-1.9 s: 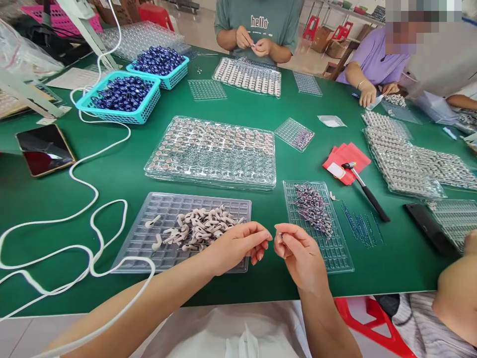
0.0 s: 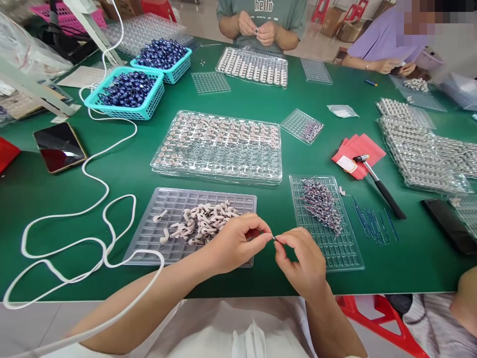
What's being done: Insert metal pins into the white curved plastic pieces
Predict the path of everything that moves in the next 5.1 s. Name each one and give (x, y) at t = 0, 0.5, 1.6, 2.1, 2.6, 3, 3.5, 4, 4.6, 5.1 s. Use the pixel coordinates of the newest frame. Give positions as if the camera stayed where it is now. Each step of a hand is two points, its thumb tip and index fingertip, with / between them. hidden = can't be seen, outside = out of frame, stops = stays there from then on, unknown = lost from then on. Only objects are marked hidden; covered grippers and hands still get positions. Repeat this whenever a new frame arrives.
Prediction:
thin metal pin with wire: (274, 238) (278, 243) hidden hidden (280, 237) (284, 233) (283, 232) stops
left hand: (270, 236)/(268, 243) (277, 240)/(270, 247) (274, 247)/(265, 244) unknown
right hand: (280, 244)/(276, 242) (284, 244)/(283, 250) unknown

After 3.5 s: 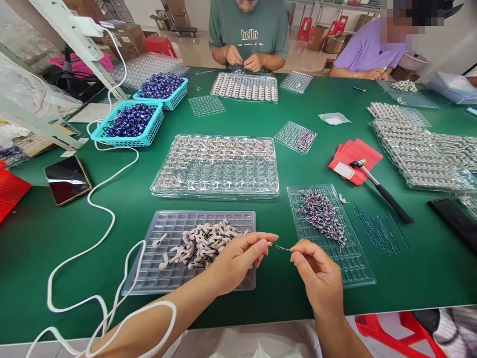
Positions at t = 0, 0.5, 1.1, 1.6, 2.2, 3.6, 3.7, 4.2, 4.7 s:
white curved plastic piece: (269, 244) (268, 248) (269, 246) (269, 245) (270, 245) (276, 250) stops
left hand: (269, 242)/(279, 242) (270, 244)/(273, 245) (268, 244)/(270, 243) (268, 244)/(269, 241) (271, 248)/(269, 244) (272, 256)/(276, 254) stops
right hand: (295, 253)/(292, 256) (291, 256)/(288, 259) (289, 255)/(287, 259) (290, 255)/(288, 258) (293, 252)/(290, 257) (287, 255)/(283, 256) (287, 256)/(282, 256) (284, 255)/(277, 252) (283, 258)/(278, 256)

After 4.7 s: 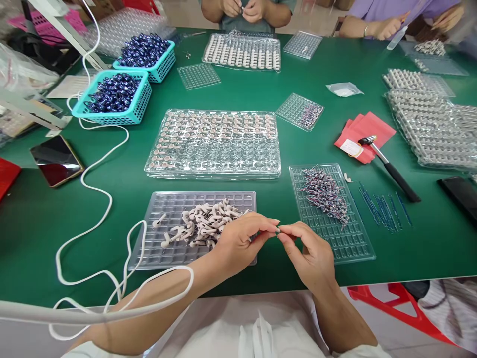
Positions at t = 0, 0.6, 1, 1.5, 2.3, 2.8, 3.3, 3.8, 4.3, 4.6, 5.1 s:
white curved plastic piece: (276, 231) (275, 231) (277, 231) (278, 233) (278, 235) (231, 210) (172, 144) hidden hidden hidden hidden
white curved plastic piece: hidden hidden hidden hidden hidden hidden hidden hidden (247, 216) (271, 232) (272, 238)
left hand: (271, 231)/(279, 234) (274, 237)/(278, 231) (274, 235)/(277, 231) (274, 238)/(279, 236) (274, 238)/(280, 236) (235, 217)/(242, 210) (175, 145)/(172, 141) (175, 140)/(170, 148) (247, 220)/(253, 218) (271, 231)/(275, 241) (274, 233)/(275, 247)

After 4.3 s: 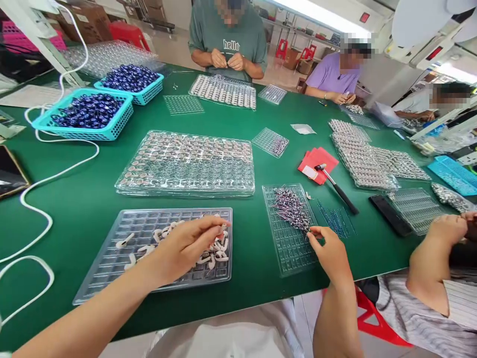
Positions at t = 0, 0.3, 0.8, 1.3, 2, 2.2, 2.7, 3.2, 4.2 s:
white curved plastic piece: (224, 227) (244, 241) (245, 246) hidden hidden hidden hidden hidden hidden
thin metal pin with wire: hidden hidden hidden hidden (280, 234) (256, 245) (244, 247) (243, 245) (245, 249)
left hand: (223, 229)/(228, 230) (244, 239)/(248, 250) (246, 240)/(248, 255) (247, 239)/(247, 249) (250, 246)/(252, 256) (249, 242)/(250, 248) (240, 247)/(240, 250) (238, 245)/(238, 253) (241, 246)/(235, 256)
right hand: (311, 233)/(310, 231) (308, 234)/(305, 232) (299, 238)/(298, 239) (294, 238)/(291, 238) (285, 237)/(281, 236) (268, 249)/(263, 244) (252, 252)/(244, 248) (250, 249)/(243, 246) (255, 250)/(250, 250)

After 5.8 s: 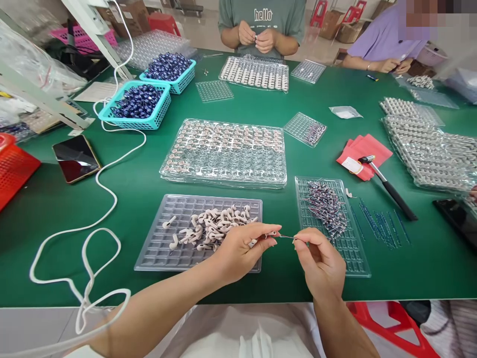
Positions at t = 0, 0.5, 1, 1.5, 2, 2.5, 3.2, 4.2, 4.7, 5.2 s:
white curved plastic piece: (273, 234) (275, 234) (274, 236) (277, 239) (277, 237) (278, 237) (278, 240) (279, 241) (279, 243) (280, 245)
thin metal pin with wire: (287, 237) (285, 237) (283, 238) (280, 240) (284, 240) (285, 240) (283, 241) (284, 243) (285, 244) (285, 247)
left hand: (273, 242)/(283, 231) (273, 242)/(284, 230) (272, 240)/(284, 231) (271, 239)/(288, 232) (276, 245)/(285, 229) (273, 241)/(279, 235) (275, 244)/(283, 239) (274, 245)/(281, 241) (276, 247)/(284, 244) (275, 247)/(288, 246)
right hand: (298, 243)/(296, 243) (295, 243)/(292, 242) (291, 243)/(288, 242) (285, 244)/(281, 243) (288, 243)/(285, 246) (290, 247)/(290, 246) (287, 247)/(287, 245) (290, 248)/(285, 244) stops

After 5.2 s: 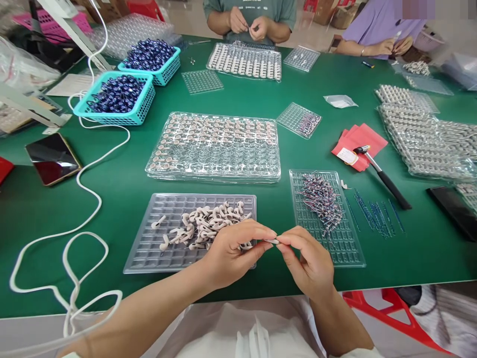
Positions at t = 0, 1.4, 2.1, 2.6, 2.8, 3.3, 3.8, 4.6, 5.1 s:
white curved plastic piece: (273, 242) (274, 242) (216, 209) (171, 163) hidden hidden hidden hidden hidden
white curved plastic piece: hidden hidden hidden hidden hidden (200, 167) (273, 237) (259, 234) (252, 236)
thin metal pin with wire: hidden hidden hidden hidden hidden hidden (327, 232) (286, 242) (273, 240)
left hand: (268, 244)/(281, 242) (270, 245)/(279, 244) (218, 218)/(227, 211) (172, 159)/(167, 162) (178, 161)/(169, 166) (200, 166)/(194, 167) (276, 237)/(275, 239) (259, 233)/(265, 240) (267, 238)/(268, 243)
right hand: (283, 247)/(277, 242) (283, 246)/(281, 244) (286, 244)/(283, 230) (284, 246)/(279, 236) (285, 242)/(279, 236) (348, 235)/(343, 231) (335, 232)/(325, 231) (299, 247)/(293, 247) (280, 243)/(274, 242)

